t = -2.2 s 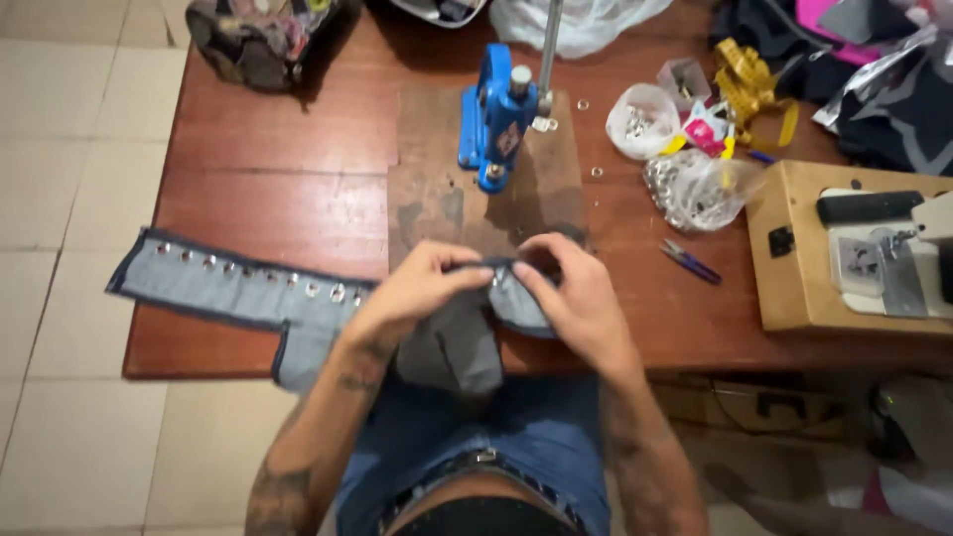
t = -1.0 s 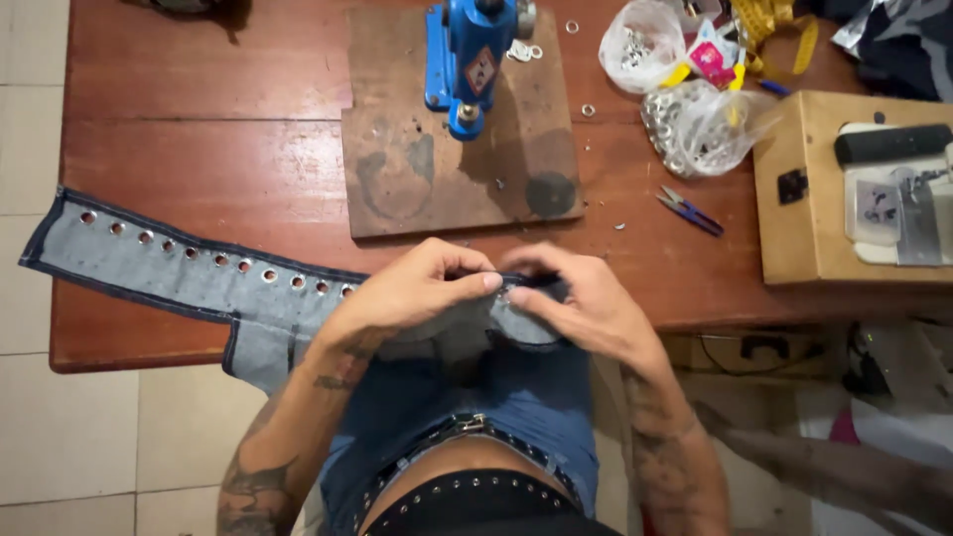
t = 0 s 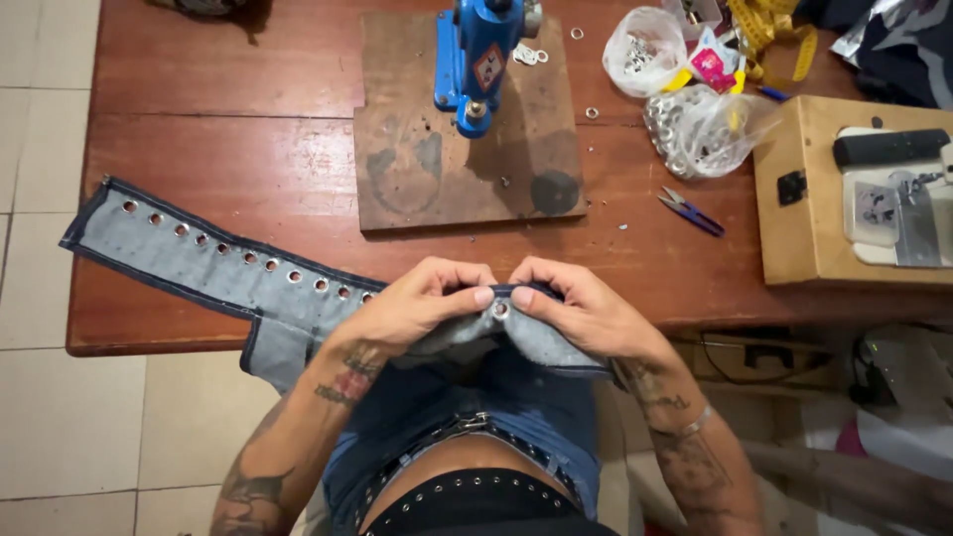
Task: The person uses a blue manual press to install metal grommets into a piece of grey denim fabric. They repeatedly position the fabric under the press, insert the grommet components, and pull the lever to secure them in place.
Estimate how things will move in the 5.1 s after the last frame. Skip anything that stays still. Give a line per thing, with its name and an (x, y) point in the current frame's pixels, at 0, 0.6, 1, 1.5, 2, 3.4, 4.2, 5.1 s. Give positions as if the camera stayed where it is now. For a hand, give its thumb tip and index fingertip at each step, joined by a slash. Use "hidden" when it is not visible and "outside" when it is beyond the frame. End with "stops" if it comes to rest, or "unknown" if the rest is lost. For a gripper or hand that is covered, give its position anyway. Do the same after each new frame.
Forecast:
grey denim piece with grommets: (328, 313) (346, 310) (348, 300) (361, 312) (369, 304) (367, 299) stops
purple-handled thread snips: (692, 213) (692, 213) (692, 213) (694, 205) (696, 230) (543, 276) (538, 280) (543, 272)
left hand: (498, 302)/(495, 316) (431, 281)/(419, 270) (473, 272)/(471, 239) (521, 260)/(527, 255) (506, 261)/(518, 235) (509, 262)/(513, 236) stops
right hand: (510, 290)/(509, 302) (530, 282)/(537, 285) (543, 271)/(550, 271) (684, 209)/(689, 186) (684, 232)/(698, 221) (534, 288)/(557, 288) (537, 289)/(552, 297) (544, 288)/(550, 271)

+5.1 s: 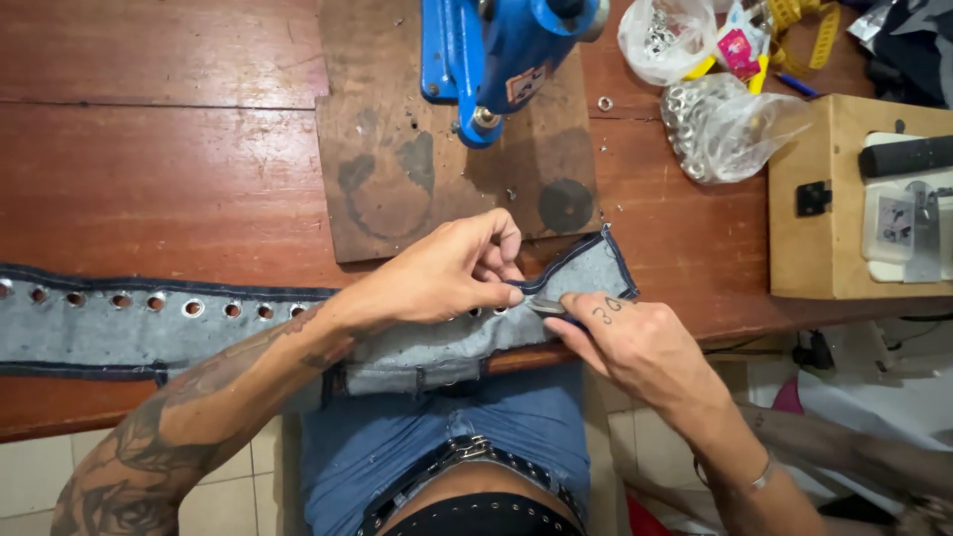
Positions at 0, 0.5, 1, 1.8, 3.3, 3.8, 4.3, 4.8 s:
purple-handled thread snips: (557, 310) (548, 310) (549, 312) (541, 332) (546, 330) (543, 328) (562, 329) (558, 335)
left hand: (519, 301)/(513, 264) (515, 304)/(513, 265) (514, 305)/(513, 267) (517, 294)/(492, 255) stops
right hand: (556, 325)/(561, 302) (555, 316)/(551, 298) (553, 319)/(554, 299) (522, 328)/(530, 331) (528, 330)/(543, 340) (525, 328)/(539, 329) (543, 339)/(563, 337) (538, 336)/(554, 338)

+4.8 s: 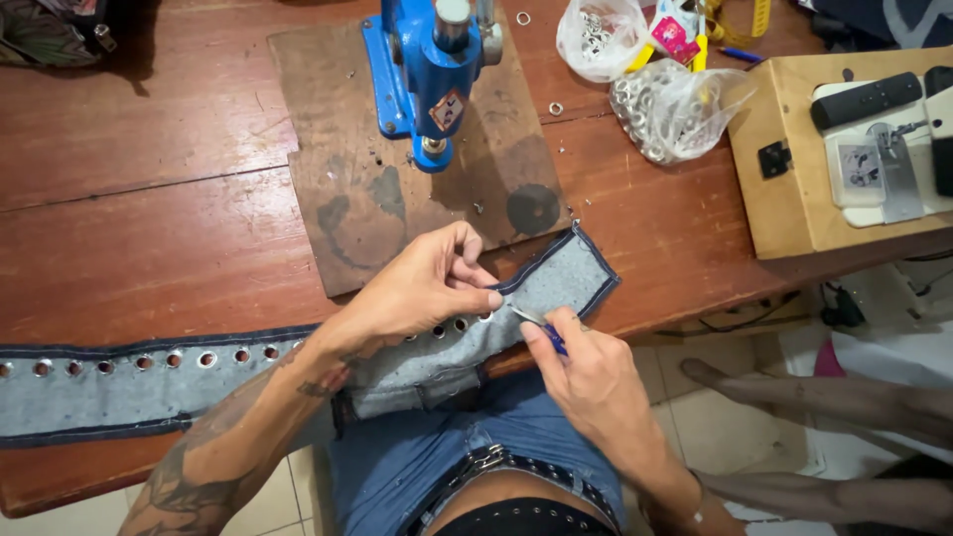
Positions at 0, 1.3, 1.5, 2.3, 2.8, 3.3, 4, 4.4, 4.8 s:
grey denim piece with grommets: (345, 380) (347, 378) (348, 378) (339, 392) (305, 399) (307, 400) (309, 393) (304, 391) (320, 402)
purple-handled thread snips: (546, 331) (531, 323) (533, 325) (688, 211) stops
small silver grommet: hidden hidden hidden hidden hidden (713, 93) (434, 138) (427, 145) (427, 145)
left hand: (501, 302)/(467, 268) (498, 308)/(468, 274) (499, 308)/(470, 274) (494, 312)/(506, 290) (492, 316)/(500, 309) (495, 315)/(503, 305) (498, 317)/(492, 315) (482, 310)/(487, 302) (452, 338)/(442, 307)
right hand: (527, 335)/(544, 334) (520, 336)/(552, 343) (523, 342)/(554, 344) (653, 131)/(655, 120) (685, 94)/(698, 83) (698, 110)/(716, 86) (425, 150)/(446, 118) (464, 220)/(481, 178) (498, 292)/(497, 284)

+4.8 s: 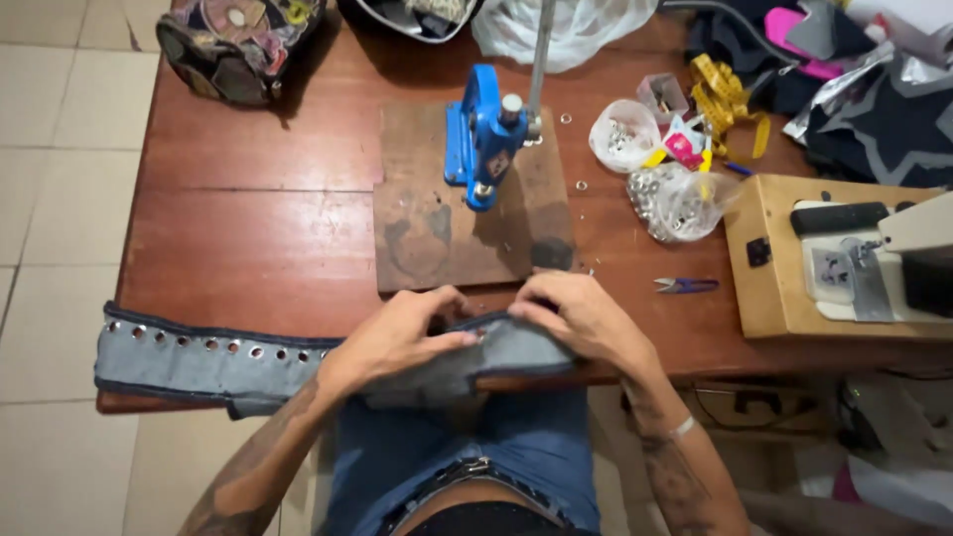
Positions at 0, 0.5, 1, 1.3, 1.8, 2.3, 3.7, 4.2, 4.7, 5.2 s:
grey denim piece with grommets: (357, 372) (364, 308) (372, 285) (380, 281) (380, 288) (391, 289) (393, 280) stops
left hand: (470, 345)/(467, 320) (460, 234)/(451, 234) (461, 189)/(453, 193) (460, 186)/(456, 188) (484, 194)/(481, 158) (482, 206)/(479, 177) (485, 202)/(484, 178) stops
right hand: (514, 313)/(514, 307) (488, 223)/(487, 230) (477, 175)/(480, 186) (484, 179)/(488, 186) (488, 185)/(486, 185) (496, 182)/(499, 181) (550, 135)/(559, 123) (564, 139)/(566, 133) (497, 185)/(502, 182) (494, 191)/(496, 185)

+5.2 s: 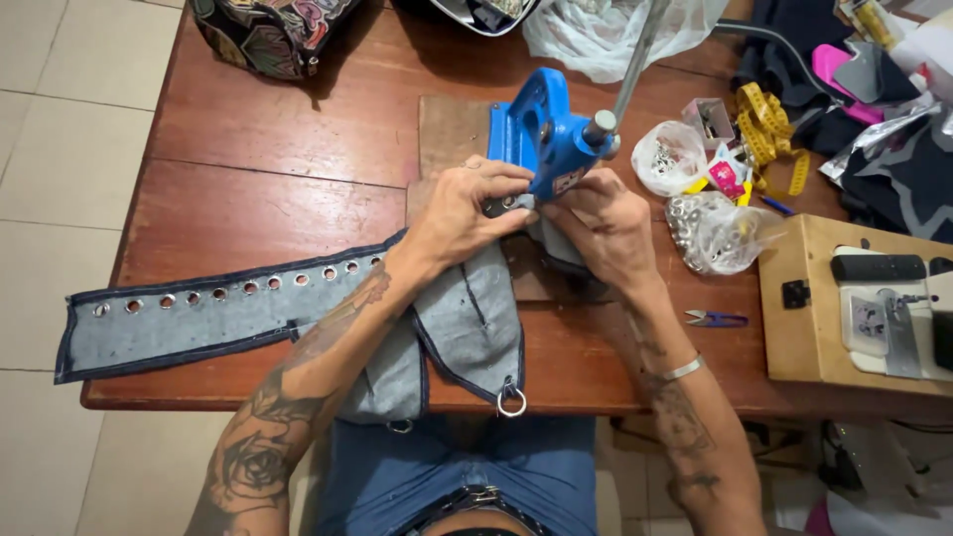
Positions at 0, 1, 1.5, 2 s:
left hand: (533, 215)/(538, 191) (533, 219)/(538, 193) outside/(548, 16) unknown
right hand: (545, 206)/(547, 200) (530, 214)/(549, 184) (531, 208)/(561, 206) (532, 187)/(562, 187)

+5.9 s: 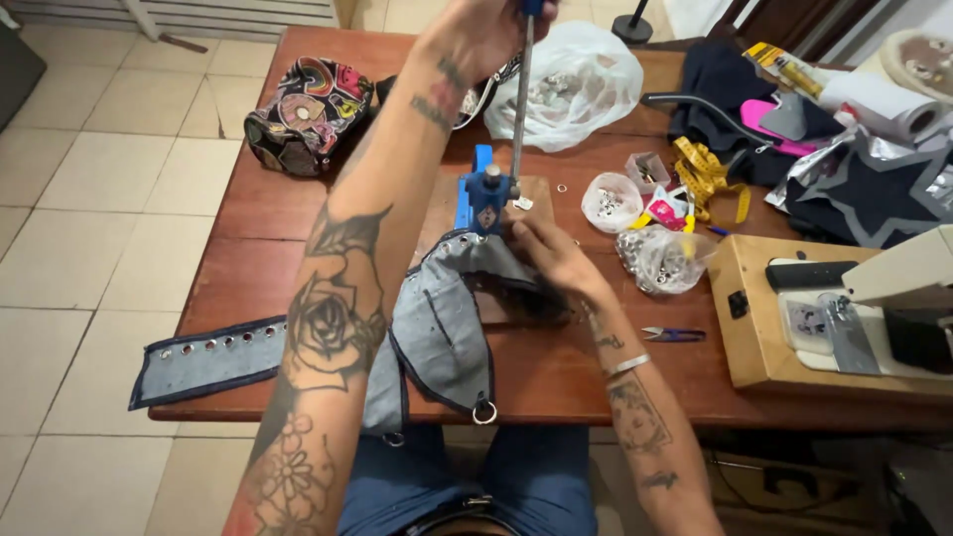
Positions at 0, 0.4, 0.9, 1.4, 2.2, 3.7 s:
grey denim piece with grommets: (410, 305) (407, 308) (405, 335) (395, 364) (380, 361) (384, 362)
metal lever of the blue press: (523, 89) (529, 139) stops
small silver grommet: hidden hidden (495, 275) (510, 324) (519, 326) (521, 329)
left hand: outside (473, 216)/(462, 222) (475, 272)/(471, 277) (505, 332)/(509, 326) (523, 339)/(526, 335) (517, 328)/(524, 333)
right hand: (511, 226)/(500, 223) (502, 230)/(500, 232) (504, 268)/(506, 268) (532, 311)/(528, 323) (526, 319)/(525, 318) (521, 315)/(527, 323)

